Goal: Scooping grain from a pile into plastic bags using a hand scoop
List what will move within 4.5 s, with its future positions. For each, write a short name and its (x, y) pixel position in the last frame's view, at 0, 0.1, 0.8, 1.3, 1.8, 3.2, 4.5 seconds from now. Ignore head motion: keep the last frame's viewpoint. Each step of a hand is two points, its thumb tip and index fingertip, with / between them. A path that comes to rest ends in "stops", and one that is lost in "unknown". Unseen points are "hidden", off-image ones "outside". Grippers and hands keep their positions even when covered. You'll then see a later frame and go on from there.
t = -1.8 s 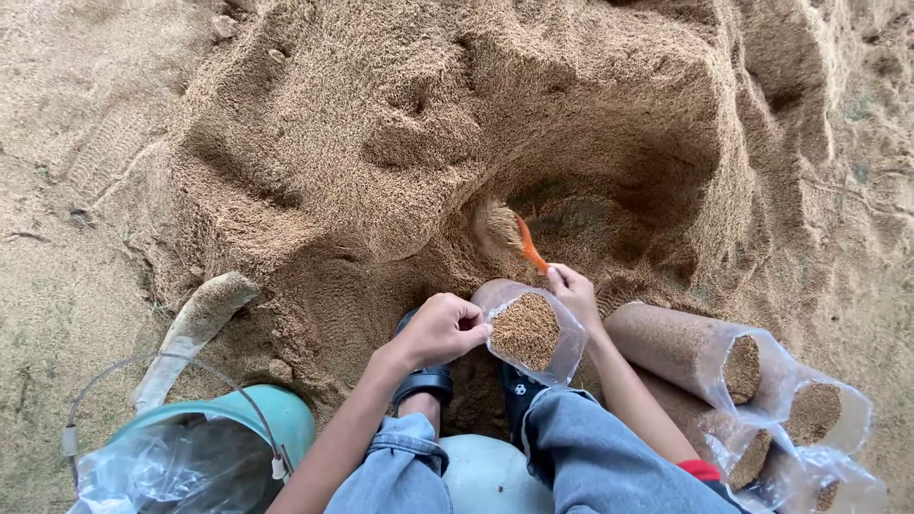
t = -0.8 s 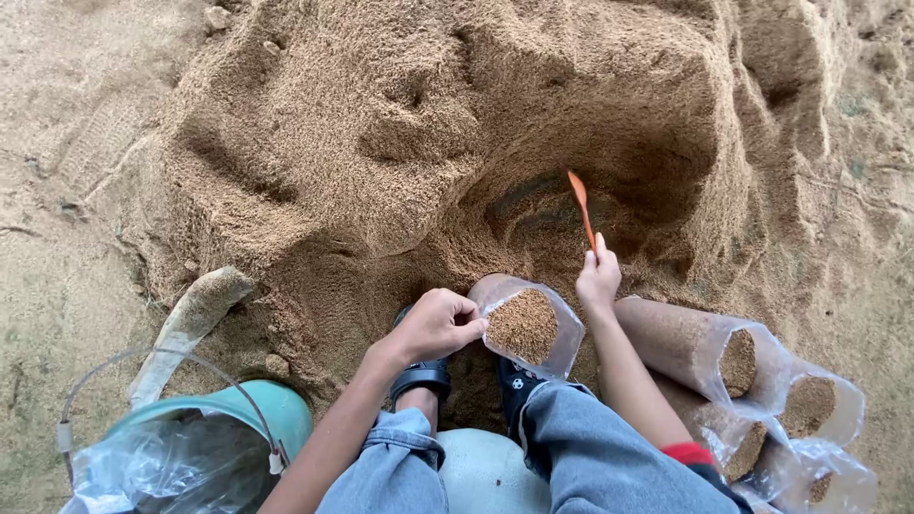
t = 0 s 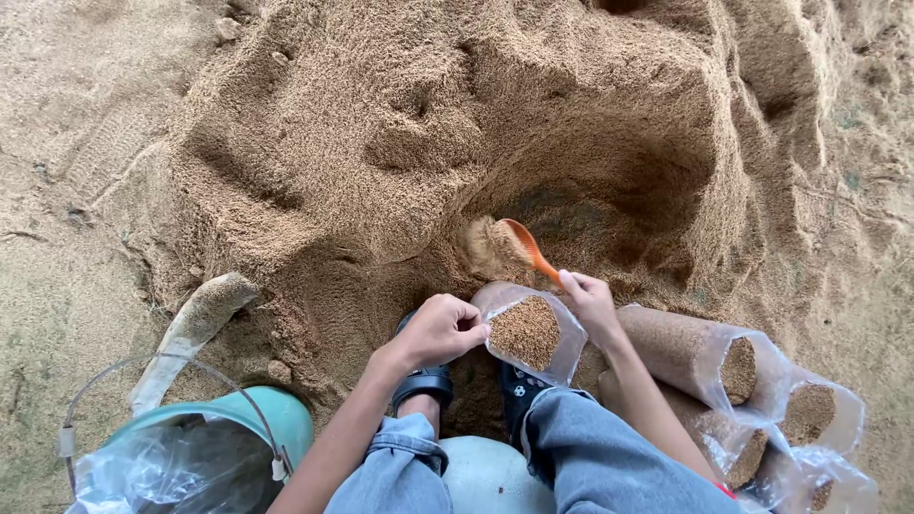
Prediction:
orange plastic scoop: (530, 250) (547, 251) (580, 205) (496, 248) (574, 256) (532, 195) (560, 259)
right hand: (562, 276)/(552, 290) (581, 278)/(582, 307) (591, 256)/(589, 241) (520, 270)/(513, 263) (607, 293)/(593, 301) (550, 236)/(543, 217) (589, 278)/(578, 291)

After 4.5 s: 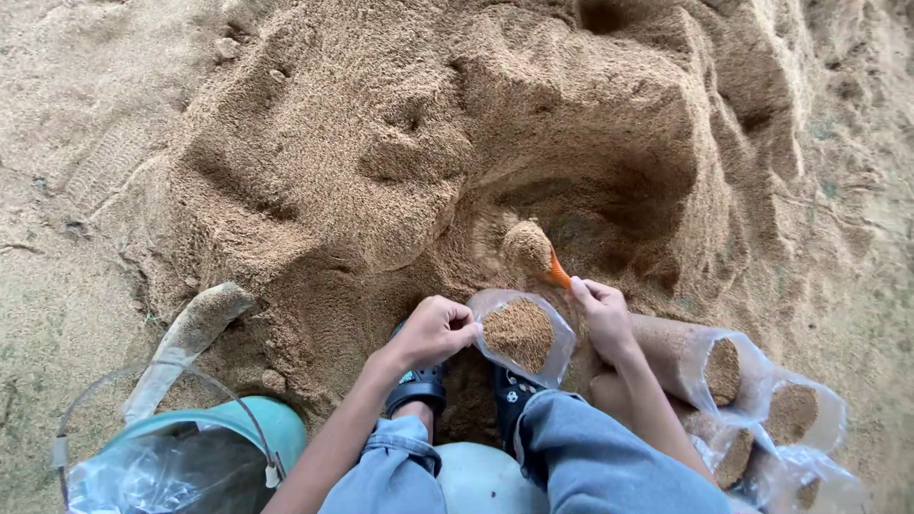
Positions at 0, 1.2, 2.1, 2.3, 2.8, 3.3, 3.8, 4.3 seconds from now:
orange plastic scoop: (548, 263) (411, 203) (518, 254) (546, 248) (560, 302) (564, 245) (562, 270) (544, 312)
left hand: (477, 330)/(468, 343) (478, 334)/(468, 345) (474, 328)/(464, 342) (473, 329)/(463, 341) (471, 331)/(463, 343) (492, 336)/(469, 348) (490, 323)/(466, 342) (493, 343)/(469, 351)
right hand: (576, 281)/(566, 294) (453, 217)/(447, 217) (540, 273)/(533, 276) (571, 269)/(563, 274) (606, 322)/(607, 321) (569, 282)/(566, 279) (582, 301)/(574, 306) (560, 347)/(563, 333)

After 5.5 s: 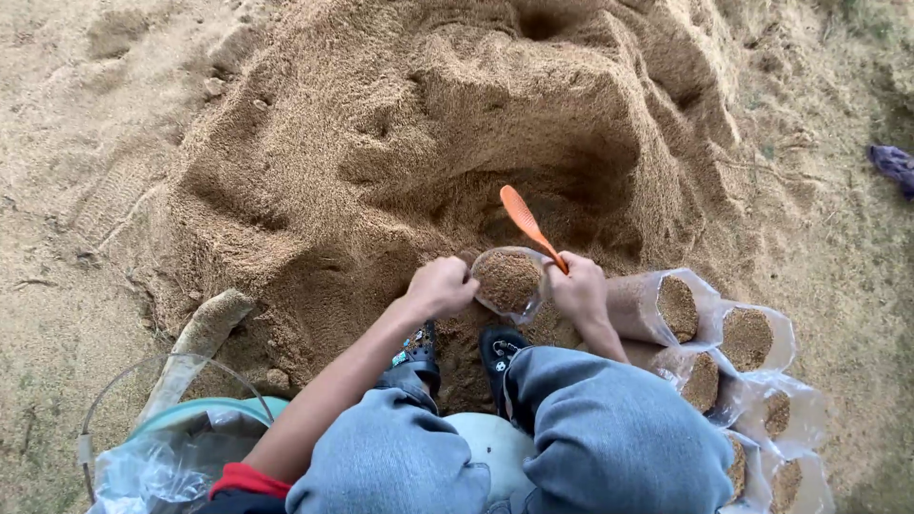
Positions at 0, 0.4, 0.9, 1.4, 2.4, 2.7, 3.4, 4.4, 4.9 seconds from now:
orange plastic scoop: (527, 221) (528, 235) (515, 245) (525, 240) (527, 233) (533, 242) (559, 236) (566, 204) (535, 189)
left hand: (474, 281)/(467, 297) (482, 285)/(463, 295) (494, 287)/(474, 297) (478, 279)/(457, 290) (496, 296)/(470, 308) (478, 278)/(467, 289) (487, 283)/(458, 295) (464, 277)/(456, 290) (393, 256)/(412, 218)
right hand: (545, 266)/(546, 278) (546, 277)/(555, 289) (538, 280)/(547, 295) (547, 281)/(561, 300) (558, 277)/(555, 285) (566, 282)/(567, 297) (568, 278)/(573, 301) (588, 242)/(566, 269) (551, 223)/(546, 224)

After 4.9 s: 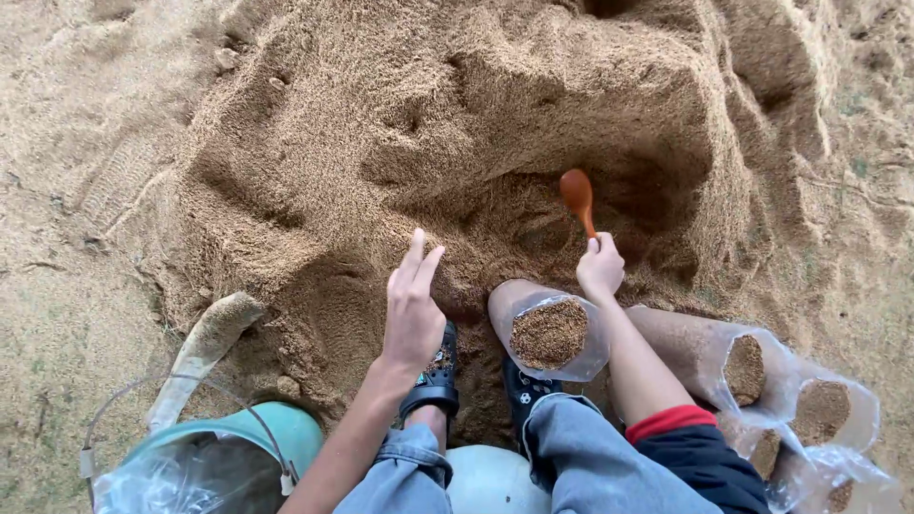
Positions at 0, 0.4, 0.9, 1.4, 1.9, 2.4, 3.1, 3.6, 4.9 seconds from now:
orange plastic scoop: (580, 200) (519, 239) (590, 265) (597, 228) (513, 253) (567, 257) (553, 222) (520, 219) (611, 250)
left hand: (416, 294)/(440, 250) (451, 297)/(463, 275) (443, 299)/(459, 285) (433, 311)/(457, 286) (427, 312)/(457, 291) (440, 323)/(459, 302) (445, 326)/(464, 307) (449, 323)/(467, 304) (463, 347)/(461, 331)
right hand: (594, 241)/(588, 241) (541, 256)/(539, 263) (627, 293)/(617, 309) (611, 288)/(609, 270) (537, 271)/(533, 270) (611, 282)/(603, 292) (581, 266)/(578, 246) (559, 249)/(546, 239) (636, 309)/(633, 293)

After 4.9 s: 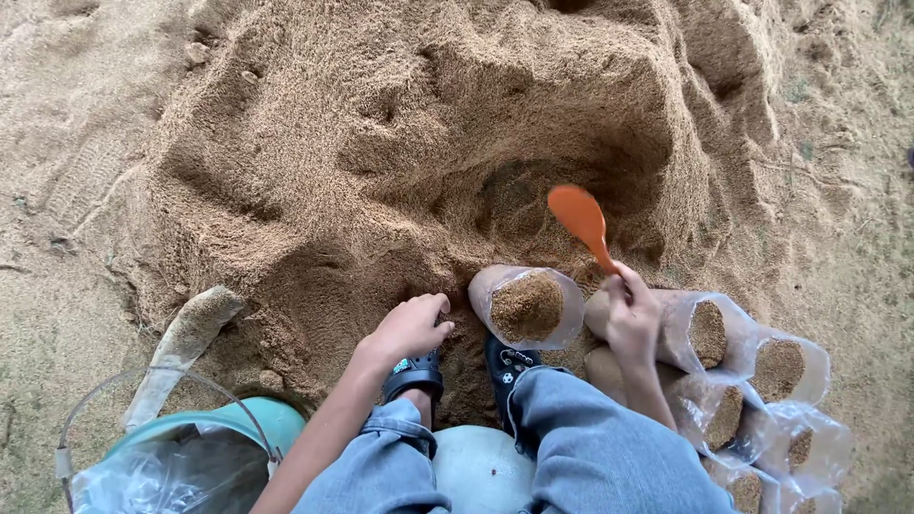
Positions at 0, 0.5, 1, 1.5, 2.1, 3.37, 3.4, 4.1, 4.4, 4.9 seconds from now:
orange plastic scoop: (584, 224) (504, 196) (496, 230) (565, 268) (556, 315) (546, 312) (545, 313) (547, 316) (547, 321) (544, 325)
left hand: (449, 326)/(446, 312) (451, 325)/(447, 313) (451, 326)/(447, 312) (450, 328)/(446, 316) (507, 299)/(474, 324) (509, 346)/(507, 334) (505, 347)/(503, 337) (504, 352)/(500, 344) (507, 346)/(510, 344) (499, 327)/(469, 331)
right hand: (610, 278)/(607, 264) (531, 234)/(524, 226) (530, 239)/(526, 250) (609, 286)/(606, 295) (616, 321)/(618, 337) (594, 320)/(602, 333) (593, 324)/(602, 334) (595, 325)/(602, 341) (599, 334)/(607, 357) (589, 354)/(584, 366)

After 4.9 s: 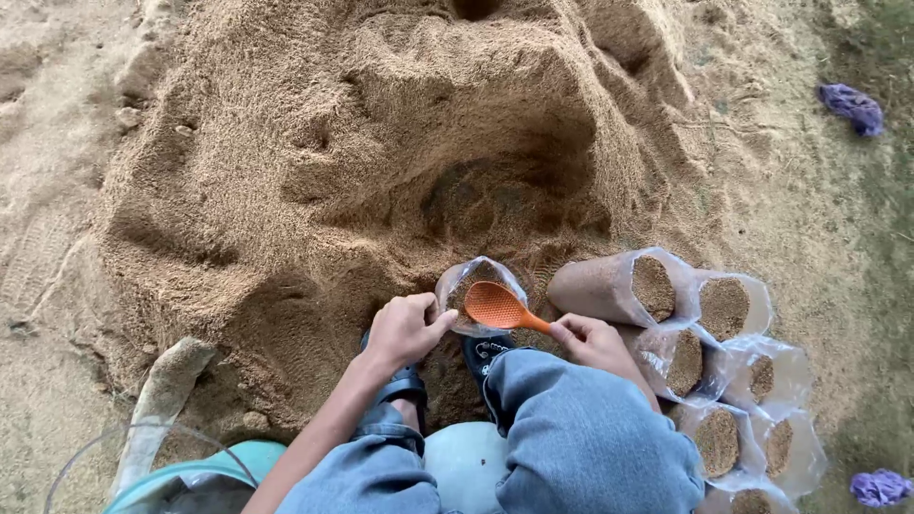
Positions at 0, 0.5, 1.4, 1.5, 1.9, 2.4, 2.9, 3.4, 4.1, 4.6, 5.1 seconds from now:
orange plastic scoop: (504, 308) (474, 209) (504, 246) (516, 262) (524, 282) (499, 284) (486, 300) (502, 304) (466, 267) outside outside
clear plastic bag of grain: (480, 296) (482, 302) (483, 301) (481, 300) (479, 298) (486, 291) (480, 293) (482, 292) (462, 302) (680, 279) (833, 258)
left hand: (457, 316)/(429, 326) (440, 326)/(430, 338) (436, 319)/(427, 334) (436, 317)/(426, 333) (441, 308)/(432, 327) (447, 301)/(440, 311) (443, 299)/(440, 321) (446, 302)/(436, 312) (427, 302)/(404, 312) (582, 216)/(495, 304) outside/(889, 266)
right hand: (550, 327)/(549, 339) (498, 240)/(496, 234) (537, 261)/(542, 286) (551, 276)/(547, 294) (569, 303)/(568, 312) (534, 294)/(540, 310) (521, 303)/(534, 320) (541, 315)/(554, 331) (529, 307)/(528, 308) outside outside

